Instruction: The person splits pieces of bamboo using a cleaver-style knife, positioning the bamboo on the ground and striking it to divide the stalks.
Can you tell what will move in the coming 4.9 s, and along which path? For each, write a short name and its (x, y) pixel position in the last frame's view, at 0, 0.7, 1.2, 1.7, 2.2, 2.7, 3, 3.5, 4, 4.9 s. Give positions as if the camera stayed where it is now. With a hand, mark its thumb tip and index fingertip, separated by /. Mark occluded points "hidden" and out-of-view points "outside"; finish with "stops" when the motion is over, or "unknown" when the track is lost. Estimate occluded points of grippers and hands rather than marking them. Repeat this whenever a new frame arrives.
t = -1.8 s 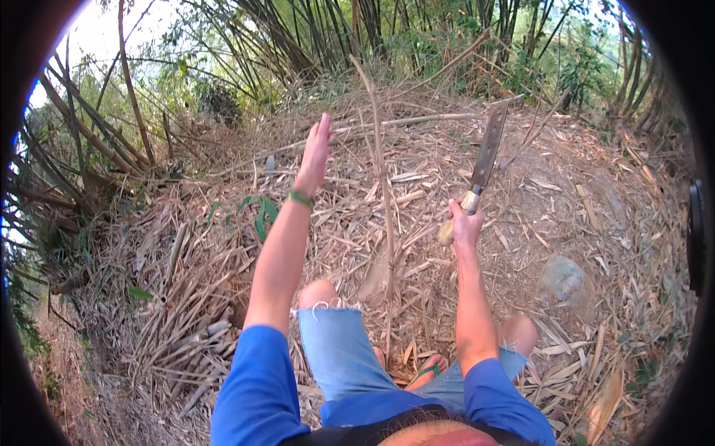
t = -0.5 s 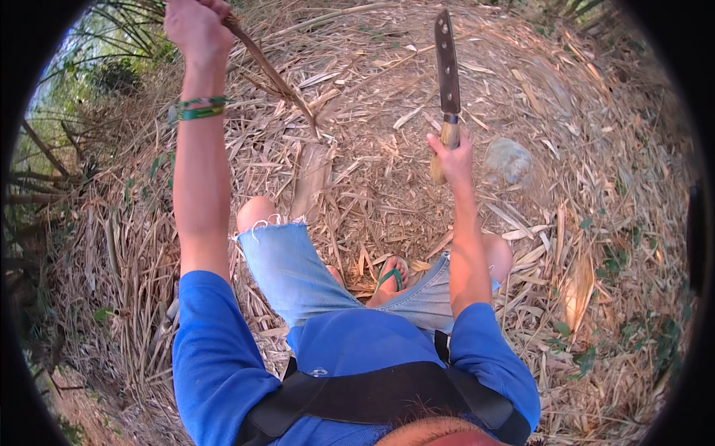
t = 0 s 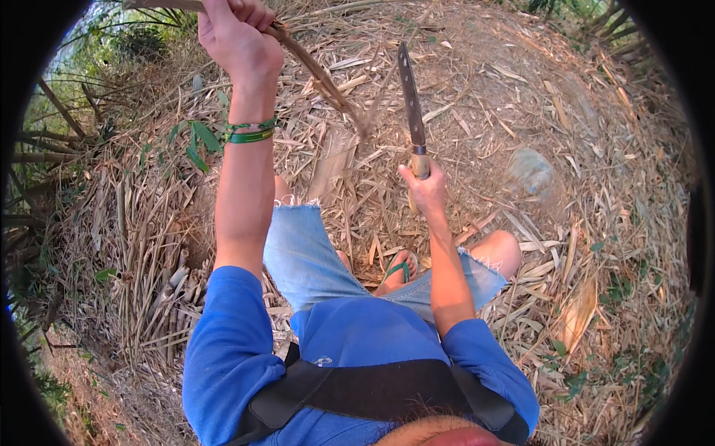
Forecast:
cleaver knife with wooden handle: (416, 129) (475, 89) (438, 126) (425, 147) (406, 158) (406, 168) (398, 172) (406, 167) (499, 143) hidden
thin dry bamboo branch: (293, 47) (354, 75) (326, 78) (92, 221) (108, 343) (135, 333) (120, 351) hidden hidden hidden
left hand: (193, 1)/(218, 17) (284, 9)/(298, 46) (257, 28)/(273, 61) unknown
right hand: (401, 168)/(412, 168) (420, 129)/(425, 127) (423, 157)/(425, 158) (417, 170)/(419, 172) (407, 183)/(409, 185) (411, 194)/(416, 197) (400, 193)/(407, 194) (395, 184)/(399, 187) (479, 161)/(480, 169) outside

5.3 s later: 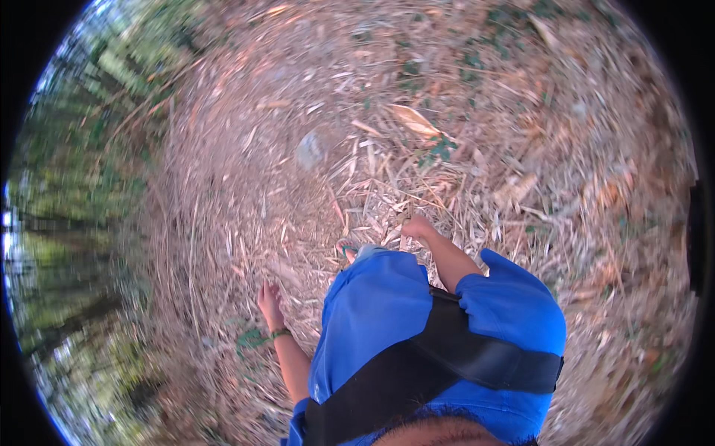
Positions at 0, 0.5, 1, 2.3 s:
cleaver knife with wooden handle: hidden hidden (334, 201) (310, 279)
left hand: (265, 283)/(268, 281) (353, 359)/(349, 358) (347, 337)/(342, 340) (448, 261)/(447, 258)
right hand: (405, 234)/(412, 231) (411, 235)/(417, 234) (349, 211)/(354, 208) (320, 264)/(317, 260)

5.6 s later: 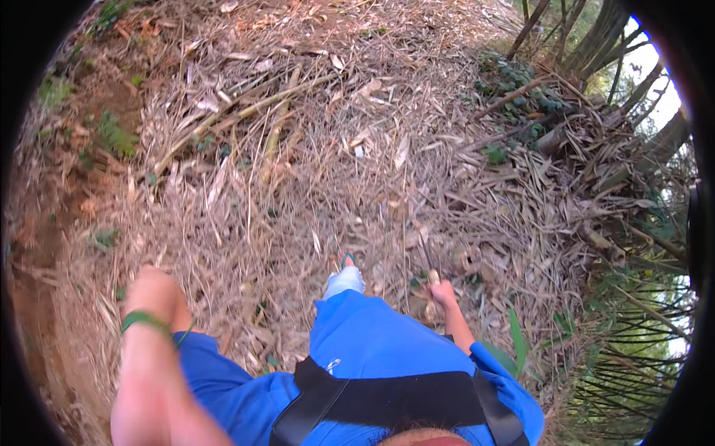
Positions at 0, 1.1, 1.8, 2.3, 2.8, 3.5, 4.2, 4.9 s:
cleaver knife with wooden handle: (431, 268) (470, 83) (466, 47) (474, 45) (482, 33) (481, 11) (486, 13) (494, 10)
right hand: (430, 288)/(437, 288) (467, 92)/(468, 95) (462, 51)/(464, 54) (471, 47)/(472, 49) (481, 34)/(482, 36) (480, 12)/(480, 14) (485, 13)/(485, 14) (494, 11)/(494, 12)

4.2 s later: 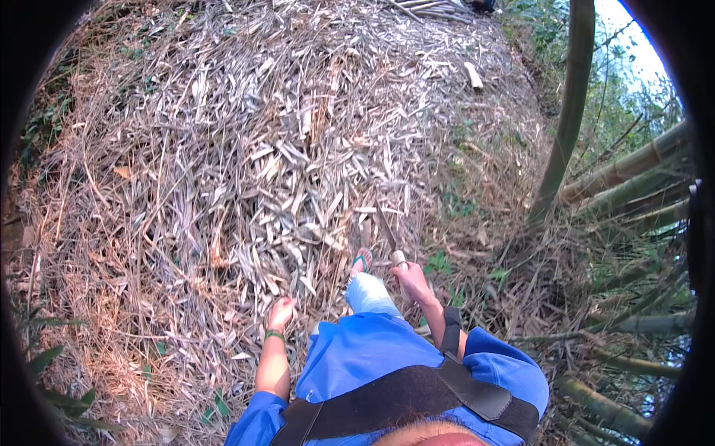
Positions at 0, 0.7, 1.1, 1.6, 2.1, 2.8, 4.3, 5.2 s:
cleaver knife with wooden handle: (393, 245) (426, 109) (449, 64) (452, 50) (449, 18) hidden outside outside
left hand: (289, 299)/(289, 301) (320, 216)/(319, 223) (374, 29)/(373, 31) (361, 64)/(357, 72) (383, 40)/(384, 43) outside (419, 23)/(412, 25) (415, 19)/(411, 21)
right hand: (389, 270)/(392, 273) (426, 129)/(428, 133) (446, 73)/(448, 78) (452, 55)/(455, 60) (449, 22)/(451, 25) (465, 25)/(468, 30) outside outside

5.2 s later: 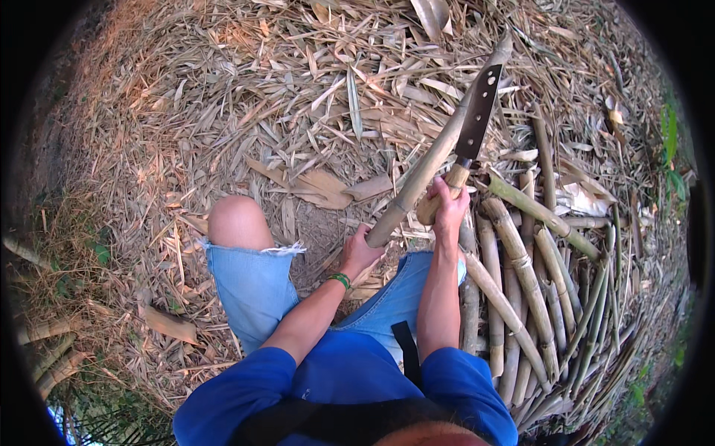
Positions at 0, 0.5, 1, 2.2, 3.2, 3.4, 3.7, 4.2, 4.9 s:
cleaver knife with wooden handle: (467, 151) (422, 151) (398, 141) (475, 199) (492, 205) (487, 198) (484, 194) (478, 194) (447, 207)
straight tan bamboo pole: (438, 154) (355, 143) (368, 136) (428, 196) stops
slightly curved yellowish bamboo pole: (511, 318) (511, 318) (511, 318) (511, 318) (503, 327) (502, 322) (490, 306) (509, 193) (318, 99)
left hand: (383, 250)/(369, 232) (343, 229)/(328, 220) (349, 234)/(341, 229) (460, 288)/(483, 267) (426, 280)/(438, 265) (421, 271)/(431, 255) (407, 251)/(412, 232) (384, 170)/(388, 153) (217, 131)/(221, 107)
right hand: (439, 176)/(443, 177) (413, 175)/(415, 180) (388, 172)/(392, 178) (422, 233)/(438, 226) (445, 227)/(456, 222) (441, 221)/(449, 217) (438, 213)/(446, 210) (432, 214)/(433, 219) (412, 242)/(417, 244)

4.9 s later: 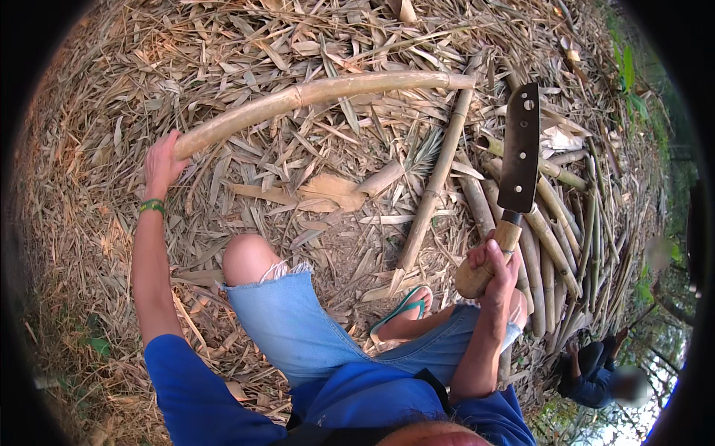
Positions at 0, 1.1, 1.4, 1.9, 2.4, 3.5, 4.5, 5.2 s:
cleaver knife with wooden handle: (514, 198) (533, 325) (537, 326) (525, 320) (526, 351) (408, 202) (498, 35) (334, 136)
straight tan bamboo pole: (439, 175) (439, 175) (439, 175) (439, 175) (455, 175) (329, 199) (330, 184) (327, 194)
slightly curved yellowish bamboo pole: (313, 93) (331, 117) (323, 103) (330, 99) stops
left hand: (186, 162)/(183, 131) (266, 161)/(258, 137) (255, 126)/(257, 103) (413, 206)/(397, 188) (435, 241)/(422, 237) (367, 303)/(347, 298) (364, 313)/(345, 309) (367, 321)/(352, 316)
right hand: (493, 240)/(489, 237) (500, 355)/(497, 345) (505, 356)/(497, 343) (497, 356)/(492, 342) (486, 373)/(485, 364) (390, 252)/(399, 245) (346, 49)/(362, 37) (324, 175)/(328, 178)

